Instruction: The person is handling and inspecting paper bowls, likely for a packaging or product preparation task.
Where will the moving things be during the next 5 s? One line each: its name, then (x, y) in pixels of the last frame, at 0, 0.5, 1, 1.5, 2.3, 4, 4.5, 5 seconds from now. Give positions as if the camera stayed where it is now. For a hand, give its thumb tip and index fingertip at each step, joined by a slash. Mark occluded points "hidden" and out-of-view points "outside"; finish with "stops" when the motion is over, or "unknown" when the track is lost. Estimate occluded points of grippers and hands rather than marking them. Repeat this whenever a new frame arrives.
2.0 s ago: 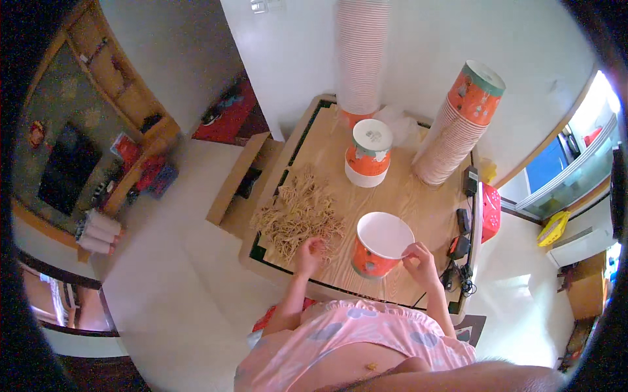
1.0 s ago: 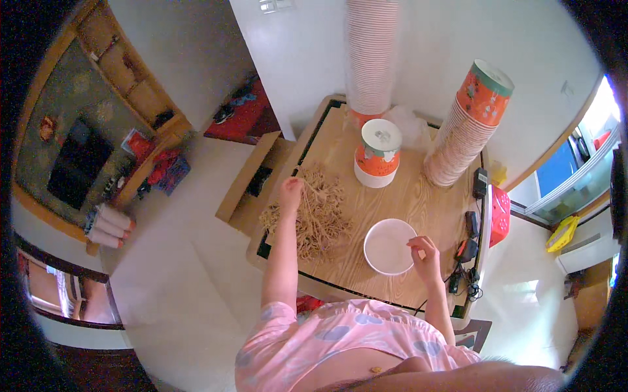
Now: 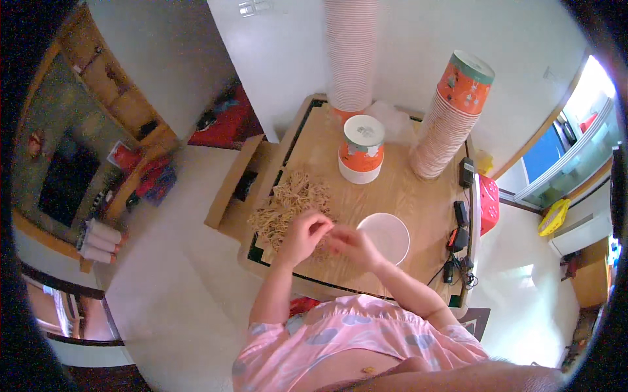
orange paper bowl with white interior: (384, 239) (384, 239) (384, 239) (384, 239) (384, 239) (384, 239) (376, 246) (370, 260)
piece of tan twine: (331, 231) (344, 261) (348, 260) (373, 258) (375, 265) (371, 260) (392, 240) (389, 252)
left hand: (330, 226)/(327, 226) (327, 257)/(324, 256) (324, 254)/(322, 252) (380, 269)/(381, 252) (374, 260)/(373, 259) (369, 258)/(368, 258) (390, 238)/(388, 237) (386, 250)/(383, 251)
right hand: (332, 242)/(326, 232) (370, 273)/(368, 264) (377, 270)/(375, 269) (380, 262)/(379, 259) (388, 262)/(388, 245) (339, 346)/(315, 331) (401, 241)/(400, 232) (397, 258)/(395, 247)

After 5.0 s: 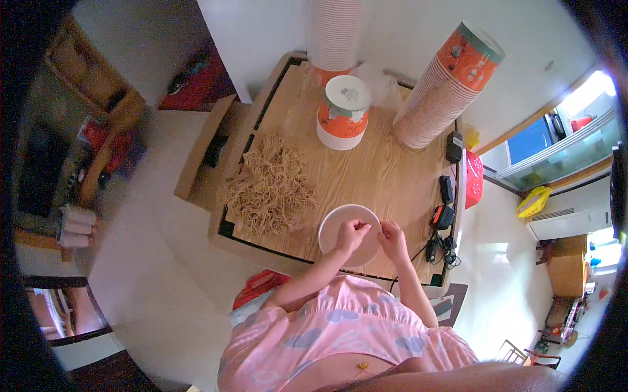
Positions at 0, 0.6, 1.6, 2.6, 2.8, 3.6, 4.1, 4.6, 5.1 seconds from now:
right hand: (380, 236)/(378, 224) (381, 236)/(380, 225) (382, 236)/(382, 232) (387, 232)/(386, 228) (387, 232)/(387, 228) (384, 235)/(385, 233) (383, 229)/(384, 230) (390, 222)/(386, 222) (382, 222)/(377, 221)

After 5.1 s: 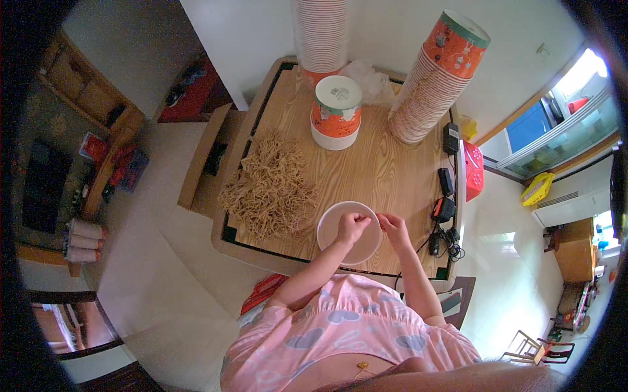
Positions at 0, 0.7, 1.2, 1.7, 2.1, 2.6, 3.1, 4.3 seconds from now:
orange paper bowl with white interior: (348, 232) (348, 233) (348, 233) (369, 255) stops
right hand: (381, 217)/(376, 217) (380, 215)/(377, 216) (379, 216)/(377, 218) (385, 208)/(384, 210) (385, 208)/(384, 210) (387, 206)/(385, 209) (370, 228)/(372, 223) (378, 220)/(379, 219)

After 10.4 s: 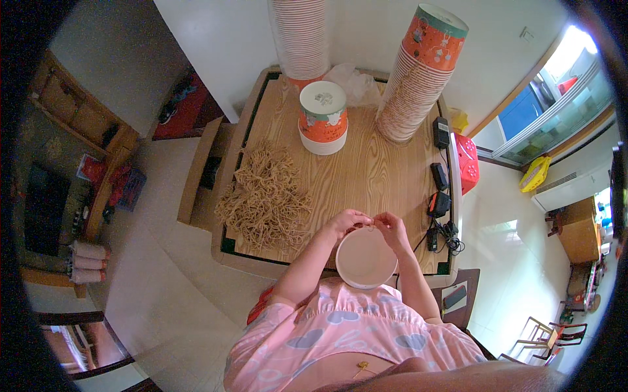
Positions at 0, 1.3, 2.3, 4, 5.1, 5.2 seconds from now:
left hand: (368, 221)/(370, 222) (372, 215)/(371, 215) (368, 211)/(368, 212) (364, 220)/(364, 218) (365, 212)/(362, 211) (365, 213)/(362, 212)
right hand: (376, 222)/(376, 222) (377, 210)/(377, 207) (373, 220)/(374, 219) (374, 220)/(375, 219) (370, 214)/(371, 211) (370, 215)/(371, 211)

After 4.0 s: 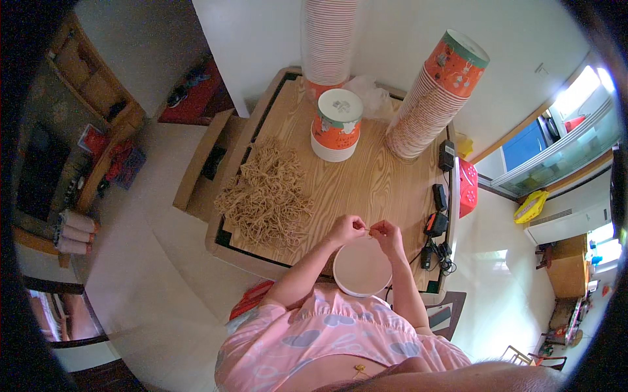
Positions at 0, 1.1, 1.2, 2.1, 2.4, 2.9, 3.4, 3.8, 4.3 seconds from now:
left hand: (363, 230)/(362, 228) (364, 222)/(361, 221) (364, 224)/(362, 222) (361, 220)/(360, 220) (362, 217)/(361, 216) (361, 222)/(359, 221) (362, 216)/(361, 217) (363, 221)/(362, 219) (361, 224)/(359, 222)
right hand: (372, 231)/(373, 230) (370, 225)/(371, 222) (370, 226)/(371, 223) (368, 225)/(368, 223) (368, 225)/(369, 224) (367, 219)/(369, 220) (366, 221)/(370, 221) stops

